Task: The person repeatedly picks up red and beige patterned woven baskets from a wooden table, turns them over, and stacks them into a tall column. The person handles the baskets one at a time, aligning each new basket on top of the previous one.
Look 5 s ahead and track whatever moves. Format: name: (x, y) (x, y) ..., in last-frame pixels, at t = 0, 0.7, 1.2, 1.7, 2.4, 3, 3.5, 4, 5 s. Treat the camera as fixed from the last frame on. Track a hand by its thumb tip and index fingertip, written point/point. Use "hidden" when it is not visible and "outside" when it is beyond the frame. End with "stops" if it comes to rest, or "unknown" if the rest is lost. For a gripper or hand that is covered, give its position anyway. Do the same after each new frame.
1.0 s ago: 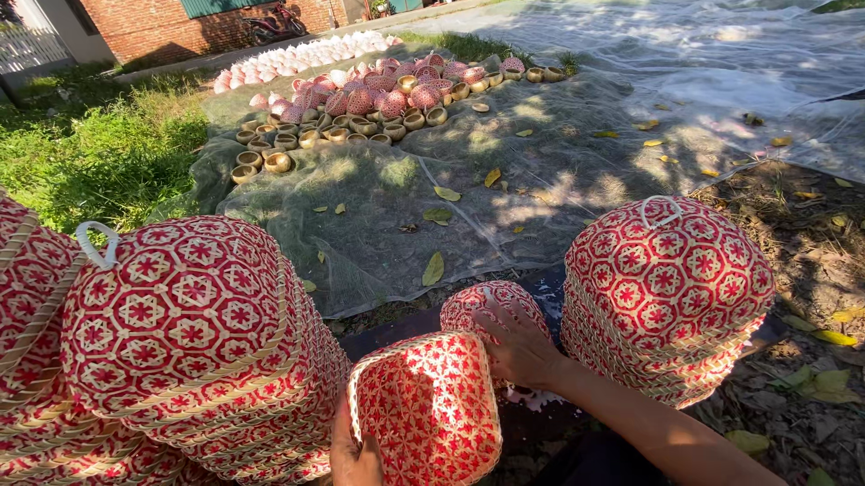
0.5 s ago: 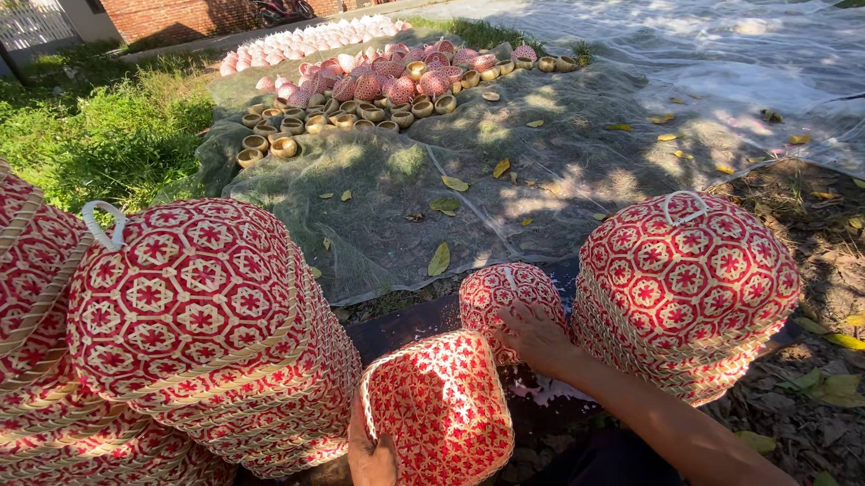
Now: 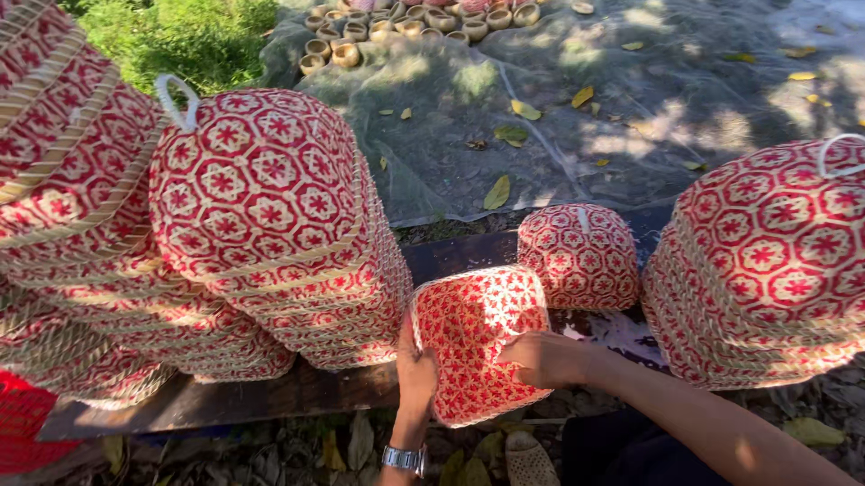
red and beige woven basket: (481, 344) (482, 343) (486, 345) (486, 345) (482, 345) (476, 337) (538, 295) (531, 304) (167, 130)
left hand: (432, 348)/(414, 307) (433, 357)/(408, 307) (433, 360)/(412, 305) (433, 358)/(411, 305) (430, 359)/(413, 307) (430, 348)/(401, 303) (420, 317)/(407, 298) (449, 324)/(440, 289) (146, 189)/(124, 186)
right hand: (516, 367)/(501, 356) (487, 368)/(458, 337) (490, 375)/(469, 340) (486, 369)/(457, 330) (482, 373)/(454, 335) (458, 369)/(456, 329) (598, 285)/(581, 260) (637, 242)/(611, 235) (257, 35)/(272, 31)

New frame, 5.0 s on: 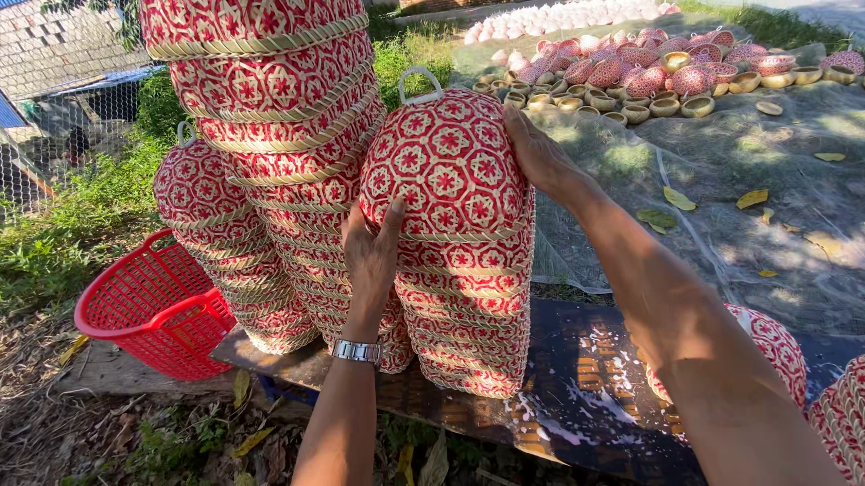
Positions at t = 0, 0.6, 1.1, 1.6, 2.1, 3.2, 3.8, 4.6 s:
red and beige woven basket: (447, 169) (455, 195) (464, 207) stops
red and beige woven basket: (750, 354) (750, 354) (750, 354) (767, 389) (766, 388) (663, 359) (649, 411) (650, 414)
left hand: (403, 203)/(376, 196) (422, 231)/(378, 201) (463, 309)/(430, 269) (614, 416)/(617, 377) (603, 361)/(621, 358) (558, 368)/(569, 358) (564, 403)/(569, 361) (562, 414)/(577, 368)
right hand: (512, 110)/(509, 105) (535, 151)/(526, 150) (692, 299)/(716, 277) (750, 340)/(763, 331) (621, 415)/(627, 408) (650, 456)/(654, 397) outside/(623, 464) (609, 458)/(609, 412)

